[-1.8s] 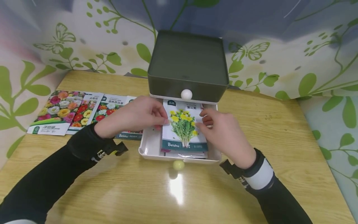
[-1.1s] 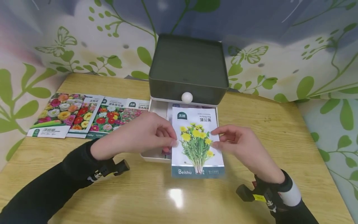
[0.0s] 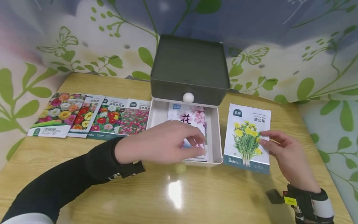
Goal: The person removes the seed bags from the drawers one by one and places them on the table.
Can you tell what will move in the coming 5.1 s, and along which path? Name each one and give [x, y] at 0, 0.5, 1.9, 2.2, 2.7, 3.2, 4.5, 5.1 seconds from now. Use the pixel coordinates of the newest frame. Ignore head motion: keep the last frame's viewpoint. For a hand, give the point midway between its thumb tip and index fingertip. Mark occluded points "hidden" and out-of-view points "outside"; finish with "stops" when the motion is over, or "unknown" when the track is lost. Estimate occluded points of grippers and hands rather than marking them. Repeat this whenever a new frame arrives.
yellow dandelion seed packet: [248, 138] [238, 140] [227, 141] [228, 138] stops
white and pink blossom seed packet: [187, 121] [187, 121] [187, 121] [187, 121] [187, 121] [187, 121] [186, 130] [198, 138]
left hand: [202, 146] [182, 137] [173, 135] [174, 136] [174, 133] [169, 135] [170, 130] [180, 142]
right hand: [255, 136] [248, 135] [229, 135] [231, 133] [226, 125] [198, 140] [201, 132] [213, 133]

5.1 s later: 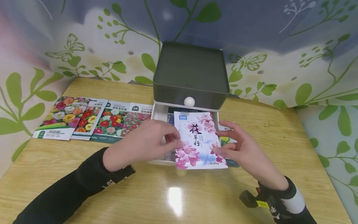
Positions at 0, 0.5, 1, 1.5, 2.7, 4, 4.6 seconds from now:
white and pink blossom seed packet: [199, 139] [218, 147] [233, 146] [252, 146] [254, 146] [252, 146] [256, 141]
left hand: [181, 144] [194, 157] [205, 156] [203, 159] [178, 154] [177, 153] [174, 140]
right hand: [214, 135] [227, 146] [242, 146] [260, 146] [258, 146] [255, 146] [230, 132]

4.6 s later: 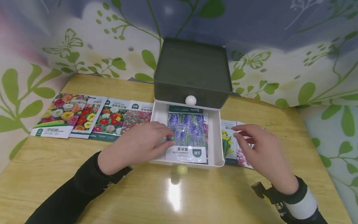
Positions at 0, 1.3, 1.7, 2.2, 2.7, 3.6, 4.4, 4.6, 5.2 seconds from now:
lavender seed packet: [187, 134] [188, 131] [192, 132] [203, 134] [225, 144] [252, 152] [284, 153] [284, 153] [280, 151]
left hand: [174, 139] [173, 139] [175, 135] [185, 137] [203, 155] [216, 166] stops
right hand: [232, 131] [197, 134] [206, 133] [216, 132] [230, 141] [258, 150] [285, 149] stops

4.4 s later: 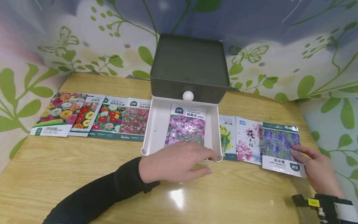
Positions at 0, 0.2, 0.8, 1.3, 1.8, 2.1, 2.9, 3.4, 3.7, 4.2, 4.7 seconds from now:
purple cosmos seed packet: [186, 129] [186, 129] [186, 129] [186, 129] [186, 129] [186, 129] [184, 131] [186, 131] [185, 130] [189, 132] [205, 141]
left hand: [212, 164] [212, 164] [212, 164] [211, 160] [183, 126] [178, 122] [176, 129] [178, 120] [173, 115] [175, 114] [188, 127]
right hand: [284, 144] [286, 144] [286, 144] [267, 134] [218, 129] [203, 126] [192, 127] [195, 120] [198, 118] [205, 120] [220, 128]

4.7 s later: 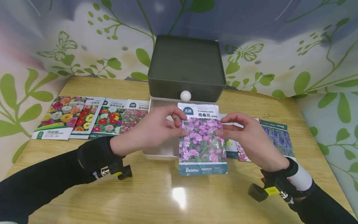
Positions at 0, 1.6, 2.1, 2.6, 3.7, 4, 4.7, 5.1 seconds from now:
purple cosmos seed packet: [201, 138] [290, 151] hidden hidden [305, 147] stops
white drawer with green knob: [176, 138] [176, 138] [176, 138] [176, 138] [176, 138] [176, 138] [176, 138] [183, 129]
left hand: [186, 126] [208, 154] [207, 155] [208, 154] [203, 149] [188, 123] [162, 76] [164, 77]
right hand: [217, 126] [295, 135] unknown

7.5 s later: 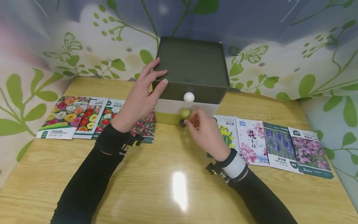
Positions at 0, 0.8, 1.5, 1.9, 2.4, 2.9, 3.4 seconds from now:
yellow-green drawer with dark knob: [179, 119] [181, 120] [183, 127] [183, 131] [184, 137] stops
right hand: [187, 120] [179, 125] [178, 140] [178, 150] [178, 165] [178, 168] [180, 165]

